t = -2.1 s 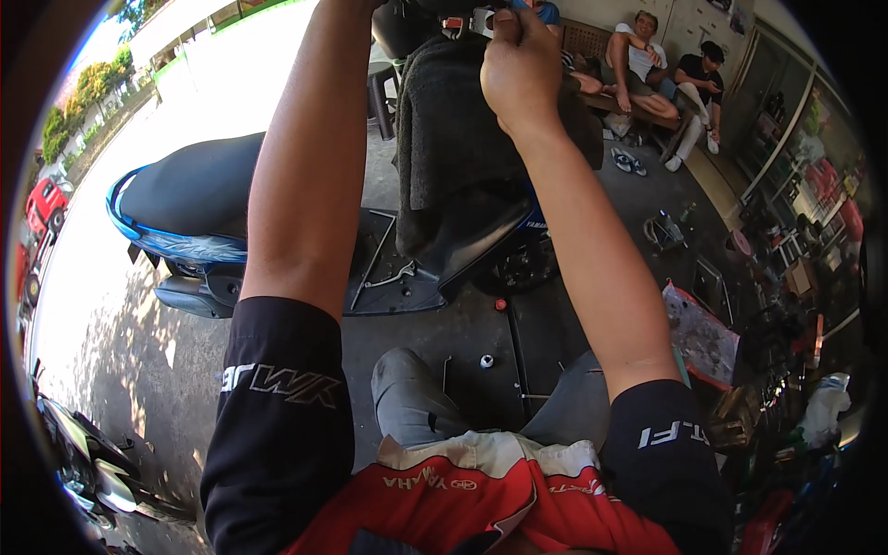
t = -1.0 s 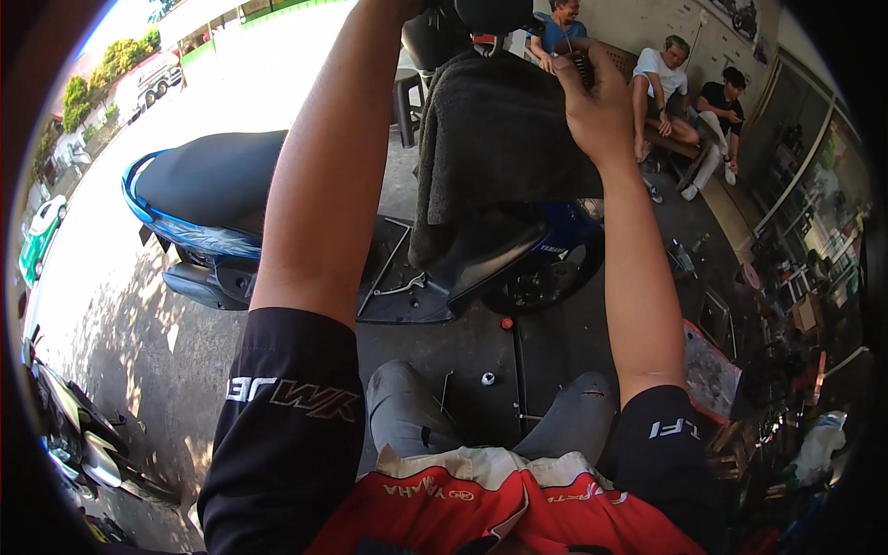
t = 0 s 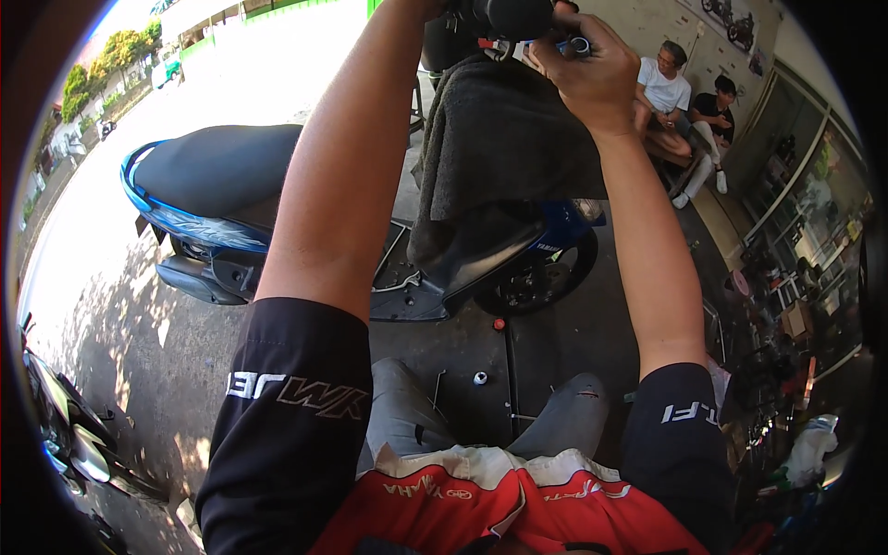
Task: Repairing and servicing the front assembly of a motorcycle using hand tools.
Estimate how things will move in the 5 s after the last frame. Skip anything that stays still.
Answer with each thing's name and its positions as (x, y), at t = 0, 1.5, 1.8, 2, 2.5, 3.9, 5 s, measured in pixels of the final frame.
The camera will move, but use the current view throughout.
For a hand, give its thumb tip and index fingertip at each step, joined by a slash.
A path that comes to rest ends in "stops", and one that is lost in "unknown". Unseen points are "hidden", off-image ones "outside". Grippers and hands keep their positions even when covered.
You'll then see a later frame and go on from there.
brake piston with coil spring: hidden (590, 296) (583, 296) (580, 295) (578, 309) (564, 338) (460, 403)
thin screwdriver with brown handle: hidden (627, 338) (627, 338) (624, 336) (622, 351) (606, 375) (532, 387)
needle-nose pliers: hidden hidden hidden hidden (445, 333) (453, 372) (442, 388)
right hand: (540, 33)/(554, 22) (618, 310)/(616, 295) (609, 312)/(609, 298) (606, 312)/(608, 302) (605, 325)/(607, 312) (592, 346)/(589, 347) (522, 384)/(529, 388)

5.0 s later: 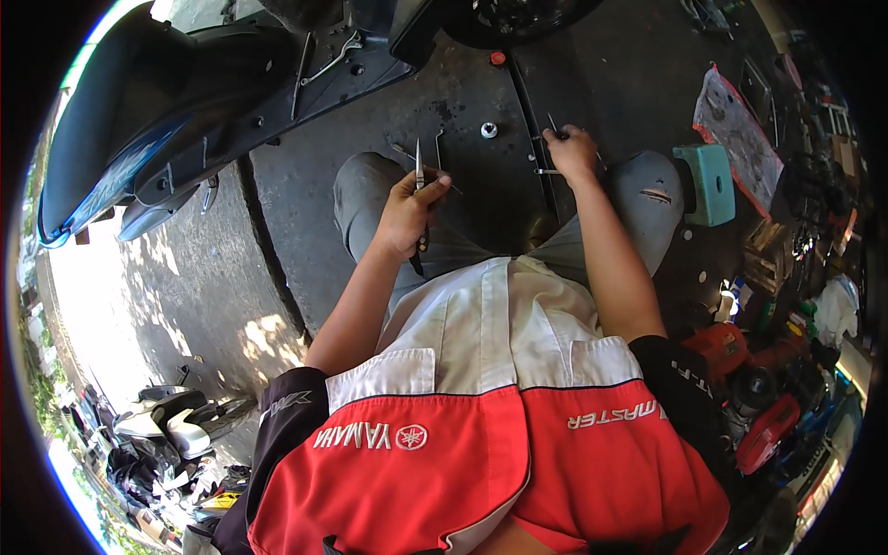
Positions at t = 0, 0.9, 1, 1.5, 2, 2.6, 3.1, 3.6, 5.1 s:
brake piston with coil spring: (455, 189) (491, 157) hidden hidden hidden hidden hidden hidden hidden
thin screwdriver with brown handle: (559, 132) (576, 166) stops
needle-nose pliers: (419, 180) (467, 174) (470, 181) (476, 190) stops
left hand: (448, 178)/(447, 180) (480, 184)/(450, 175) (479, 197)/(450, 180) (481, 258)/(466, 220) (666, 93)/(652, 92) (830, 154)/(822, 148) unknown
right hand: (543, 136)/(555, 140) (508, 218)/(509, 194) (501, 226)/(502, 204) (647, 327)/(636, 303) (812, 371)/(807, 364) (853, 352)/(848, 349) (821, 366)/(817, 365) (803, 328)/(799, 331) unknown

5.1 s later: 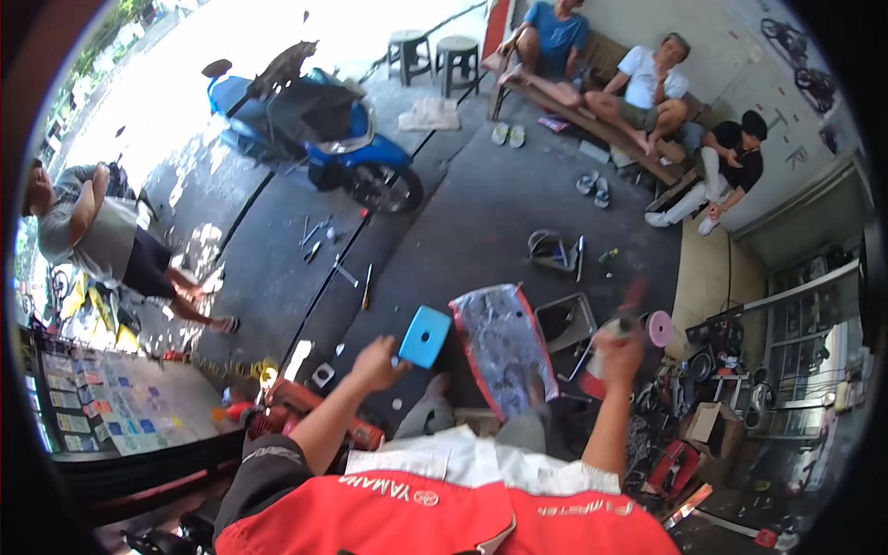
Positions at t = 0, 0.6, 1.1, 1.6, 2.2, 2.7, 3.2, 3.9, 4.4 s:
red and white spray can with straw: (606, 355) (546, 239) (437, 181) (275, 166) (277, 123) stops
left hand: (409, 367)/(397, 342) (350, 360)/(332, 350) (316, 296)/(308, 289) (199, 263)/(196, 264) (213, 306)/(211, 311) stops
right hand: (612, 330)/(618, 324) (553, 206)/(549, 192) (414, 184)/(417, 153) (250, 163)/(255, 138) (248, 122)/(256, 102) stops

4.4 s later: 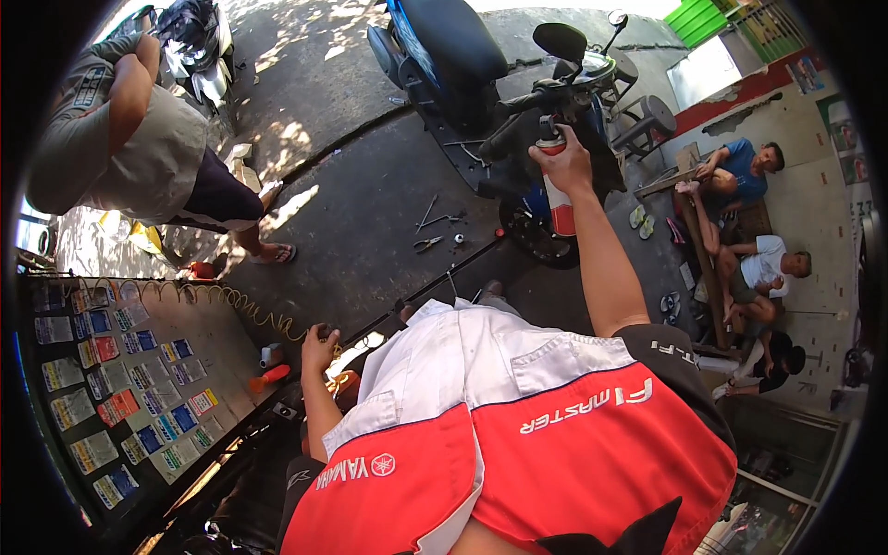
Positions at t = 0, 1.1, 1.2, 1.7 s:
red and white spray can with straw: (558, 180) (467, 337) (457, 344) (400, 384)
left hand: (336, 332)/(323, 326) (470, 352)/(459, 357) (462, 360)/(451, 364) (406, 392)/(399, 395)
right hand: (533, 149)/(556, 130) (505, 336)/(478, 315) (508, 338)/(483, 315) (594, 347)/(595, 340)

